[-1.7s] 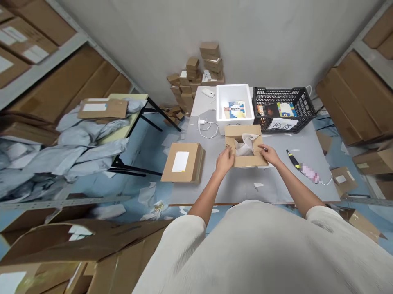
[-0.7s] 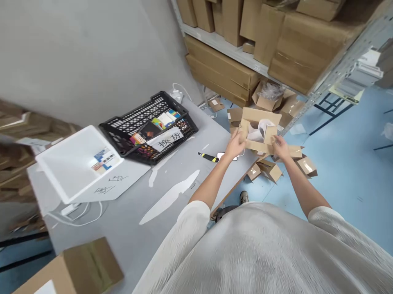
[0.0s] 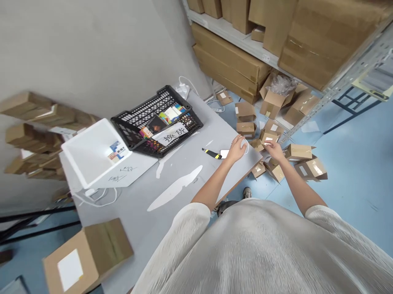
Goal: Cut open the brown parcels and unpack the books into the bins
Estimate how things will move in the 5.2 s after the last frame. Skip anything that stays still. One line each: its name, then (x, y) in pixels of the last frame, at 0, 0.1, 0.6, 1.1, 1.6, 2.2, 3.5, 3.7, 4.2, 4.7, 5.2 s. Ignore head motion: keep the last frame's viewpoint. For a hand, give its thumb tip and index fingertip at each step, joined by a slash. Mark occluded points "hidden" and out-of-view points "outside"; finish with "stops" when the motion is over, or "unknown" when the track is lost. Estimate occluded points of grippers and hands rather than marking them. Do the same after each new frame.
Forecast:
taped brown parcel with white labels: (86, 257) (86, 257) (86, 257) (86, 257) (89, 260) (99, 248) (180, 178) (179, 178) (181, 179) (186, 179) (185, 184)
left hand: (245, 144)/(246, 137) (240, 146)/(240, 140) (200, 168)/(199, 162) (145, 215)/(145, 205) (86, 282)/(85, 270) (95, 277)/(79, 281) (182, 197)/(173, 196) (185, 201)/(174, 196) (183, 204)/(180, 196) (163, 203)/(159, 199) (162, 201)/(154, 197)
right hand: (264, 145)/(263, 143) (258, 145)/(256, 143) (217, 158)/(216, 156) (166, 196)/(167, 193) (114, 257)/(112, 252) (105, 267)/(105, 255) (192, 184)/(188, 179) (186, 180)/(183, 176) (181, 177)/(173, 167) (190, 169)/(193, 160) (192, 176)/(194, 168)

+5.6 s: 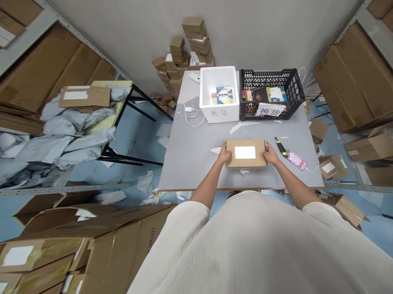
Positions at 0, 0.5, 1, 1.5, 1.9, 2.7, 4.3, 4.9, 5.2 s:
taped brown parcel with white labels: (246, 153) (247, 142) (247, 155) (248, 156) (250, 151) (250, 160) (241, 149) (220, 152) (225, 148)
left hand: (233, 152)/(227, 141) (231, 143)/(223, 139) (234, 154)/(228, 151) (235, 155)/(228, 147) (231, 146)/(227, 144) (237, 156)/(233, 149) (236, 154)/(236, 149) (209, 157)/(205, 148) (212, 154)/(208, 145)
right hand: (260, 152)/(265, 141) (267, 140)/(268, 140) (262, 153)/(267, 155) (262, 153)/(264, 145) (268, 144)/(270, 141) (261, 154)/(264, 149) (260, 144)/(257, 145) (232, 154)/(237, 142) (237, 153)/(240, 141)

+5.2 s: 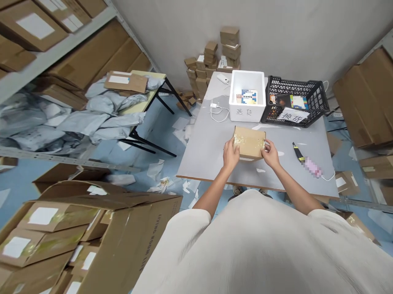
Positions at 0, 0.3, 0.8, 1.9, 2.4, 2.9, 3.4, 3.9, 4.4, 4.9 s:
taped brown parcel with white labels: (249, 143) (268, 143) (272, 143) (254, 143) (263, 148) (263, 147) (262, 147) (261, 147) (263, 147) (265, 147)
black and yellow utility knife: (298, 154) (298, 154) (298, 154) (298, 154) (298, 154) (297, 151) (294, 152) (291, 154) (292, 147) (278, 140)
left hand: (238, 146)/(235, 138) (257, 147)/(256, 138) (273, 149)/(278, 145) (238, 147)/(237, 140) (250, 154)/(251, 144) (271, 159)/(274, 154) (270, 159)/(271, 154) (269, 159)/(269, 154) (272, 158)/(273, 154) (260, 158)/(263, 154)
right hand: (261, 149)/(264, 138) (281, 147)/(285, 137) (290, 144)/(289, 141) unknown

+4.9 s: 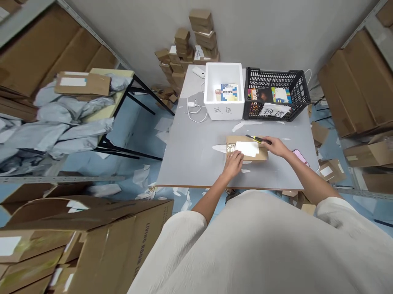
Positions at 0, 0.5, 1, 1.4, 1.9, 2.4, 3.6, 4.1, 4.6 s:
black and yellow utility knife: (259, 140) (241, 145) (239, 145) (247, 146) (260, 145) (274, 148) (246, 145) stops
left hand: (241, 160)/(245, 156) (232, 160)/(238, 155) (232, 159)/(238, 155) (232, 159)/(237, 154) (230, 159)/(236, 154) (229, 160)/(236, 155) (247, 160)/(248, 153) stops
right hand: (262, 143)/(259, 140) (245, 147)/(244, 146) (244, 147)/(243, 146) (252, 146)/(251, 146) (264, 146)/(263, 147) (278, 148)/(276, 148) (251, 146)/(250, 145) stops

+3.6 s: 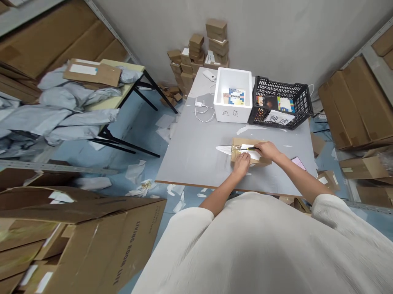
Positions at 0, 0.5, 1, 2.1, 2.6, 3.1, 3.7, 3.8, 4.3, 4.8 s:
black and yellow utility knife: (251, 148) (251, 148) (250, 149) (255, 149) (257, 148) (277, 151) (281, 153) (280, 153) (271, 149) (277, 155)
right hand: (256, 149)/(254, 149) (256, 149)/(255, 149) (256, 151)/(255, 151) (260, 150)/(259, 150) (263, 150)/(261, 150) (283, 152)/(281, 152) (283, 155)/(281, 154) (282, 155)/(280, 154) (277, 149)/(274, 150) (276, 157)/(278, 160)

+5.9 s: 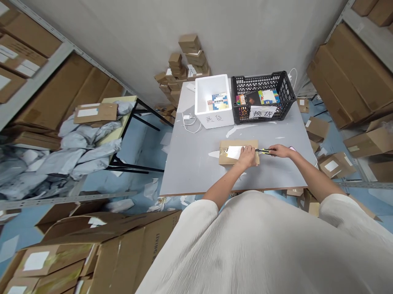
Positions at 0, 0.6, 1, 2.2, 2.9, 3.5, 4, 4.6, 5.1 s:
black and yellow utility knife: (265, 150) (269, 150) (270, 153) (266, 155) (269, 145) (250, 142) (256, 149) (264, 141) (258, 153)
left hand: (256, 166)/(255, 152) (250, 154)/(252, 146) (249, 152)/(252, 139) (251, 149)/(251, 141) (251, 155)/(250, 145) (234, 158)/(232, 151) (243, 150)/(239, 143) (250, 163)/(251, 144) (242, 166)/(247, 149)
right hand: (266, 153)/(271, 156) (270, 151)/(272, 154) (269, 155)/(266, 151) (267, 159)/(264, 152) (268, 149)/(268, 144) (251, 146)/(251, 142) (255, 152)/(257, 151) (261, 143)/(264, 144) (253, 152)/(256, 154)

